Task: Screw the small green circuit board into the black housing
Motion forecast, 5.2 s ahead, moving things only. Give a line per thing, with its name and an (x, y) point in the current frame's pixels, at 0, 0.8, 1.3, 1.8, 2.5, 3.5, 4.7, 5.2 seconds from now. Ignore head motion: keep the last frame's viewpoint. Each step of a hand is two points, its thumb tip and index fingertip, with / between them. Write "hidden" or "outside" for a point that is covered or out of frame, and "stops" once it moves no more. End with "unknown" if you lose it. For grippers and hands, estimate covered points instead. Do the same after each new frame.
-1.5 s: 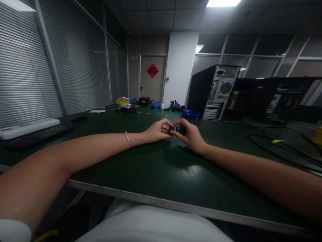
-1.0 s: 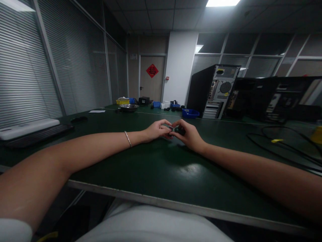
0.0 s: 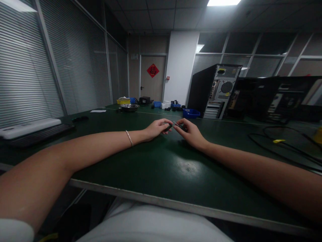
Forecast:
small black housing: (169, 126) (168, 126) (169, 128) (170, 127) (170, 127) (169, 126) (169, 126) (171, 136)
left hand: (172, 125)/(174, 125) (171, 129)/(173, 125) (171, 130)/(173, 126) (172, 129)/(173, 125) (172, 129)/(173, 125) (171, 131)/(171, 125) (171, 127)/(171, 123) (173, 136)/(175, 139)

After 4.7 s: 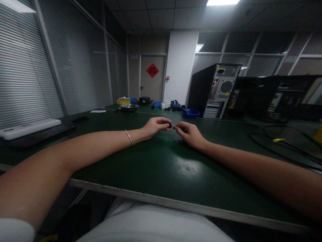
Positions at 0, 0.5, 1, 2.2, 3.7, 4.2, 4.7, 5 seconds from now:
small black housing: (169, 126) (171, 135) (169, 133) (170, 132) (170, 129) stops
small green circuit board: hidden hidden hidden (173, 130) (171, 128) (169, 124) hidden hidden
left hand: (171, 126)/(171, 123) (173, 136)/(175, 138) (176, 140)/(170, 135) (173, 139)/(174, 129) (173, 134)/(173, 129) (169, 125)/(172, 123) (171, 129)/(173, 125) (171, 129)/(174, 126)
right hand: (176, 129)/(174, 130) (176, 128)/(175, 130) (176, 136)/(173, 133) (175, 134)/(177, 130) (176, 129)/(177, 128) stops

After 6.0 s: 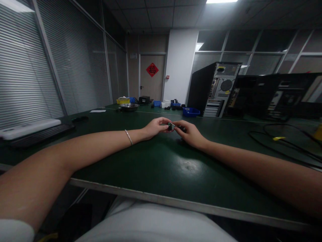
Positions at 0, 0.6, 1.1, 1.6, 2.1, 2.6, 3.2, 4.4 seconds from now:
small black housing: (170, 126) (168, 124) (169, 126) (168, 125) (171, 134) (169, 135) (165, 130) (166, 126)
small green circuit board: (171, 126) hidden hidden hidden hidden (175, 134) hidden (174, 133)
left hand: (169, 128)/(172, 122) (167, 126)/(168, 120) (170, 127)/(170, 123) (168, 125)/(171, 123) (172, 134)/(176, 134) (176, 142)/(169, 135) (171, 134)/(170, 130) (169, 132)/(169, 125)
right hand: (176, 129)/(171, 125) (177, 129)/(173, 125) (177, 129)/(172, 125) (177, 128)/(172, 124) (176, 128)/(173, 126) (178, 136)/(170, 128) (178, 136)/(171, 127) (175, 136)/(171, 123)

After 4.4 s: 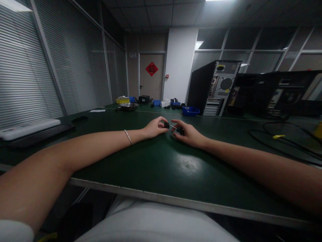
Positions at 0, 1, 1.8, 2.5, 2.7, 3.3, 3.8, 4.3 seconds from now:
small green circuit board: (174, 132) (173, 127) (171, 126) (170, 124) stops
left hand: (168, 131)/(169, 124) (172, 135)/(173, 126) (172, 130)/(173, 124) (170, 127)/(171, 122) (168, 125)/(170, 121) (168, 124)/(172, 124) (170, 128)/(174, 127) (168, 125)/(172, 121)
right hand: (175, 135)/(170, 122) (176, 132)/(172, 115) (174, 130)/(171, 119) (174, 129)/(173, 124) (172, 131)/(173, 128) (175, 129)/(175, 131) (175, 130)/(174, 133) (176, 126)/(176, 131)

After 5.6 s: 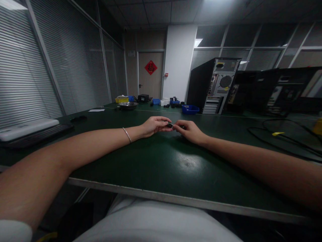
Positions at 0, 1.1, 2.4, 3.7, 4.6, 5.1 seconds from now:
left hand: (168, 124)/(171, 122) (172, 128)/(171, 129) (171, 134)/(172, 126) (173, 138)/(172, 127) (171, 129)/(173, 124) (170, 129)/(172, 123)
right hand: (174, 126)/(173, 131) (175, 128)/(173, 128) (174, 131)/(173, 126) (174, 132)/(173, 128) (172, 130)/(171, 123) (173, 127)/(173, 122)

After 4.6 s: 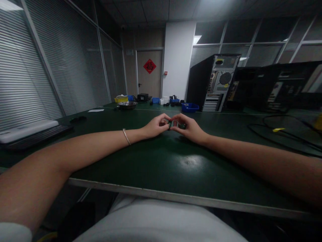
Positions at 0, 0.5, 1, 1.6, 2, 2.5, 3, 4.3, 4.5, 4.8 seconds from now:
small black housing: (168, 124) (167, 123) (165, 121) (166, 121) (168, 124) (164, 123) (167, 120) (166, 123) (167, 128) (168, 132)
left hand: (171, 127)/(172, 122) (170, 127)/(171, 122) (165, 121)/(167, 118) (168, 122)/(170, 120) (168, 124)/(170, 122) (165, 121)/(162, 116) (169, 123)/(172, 119) (168, 119)/(168, 122) (171, 124)/(170, 129) (172, 129)/(172, 133)
right hand: (172, 129)/(171, 121) (172, 126)/(173, 121) (171, 126)/(173, 125) (173, 125)/(172, 128) (174, 126)/(172, 128) (175, 123)/(173, 126) stops

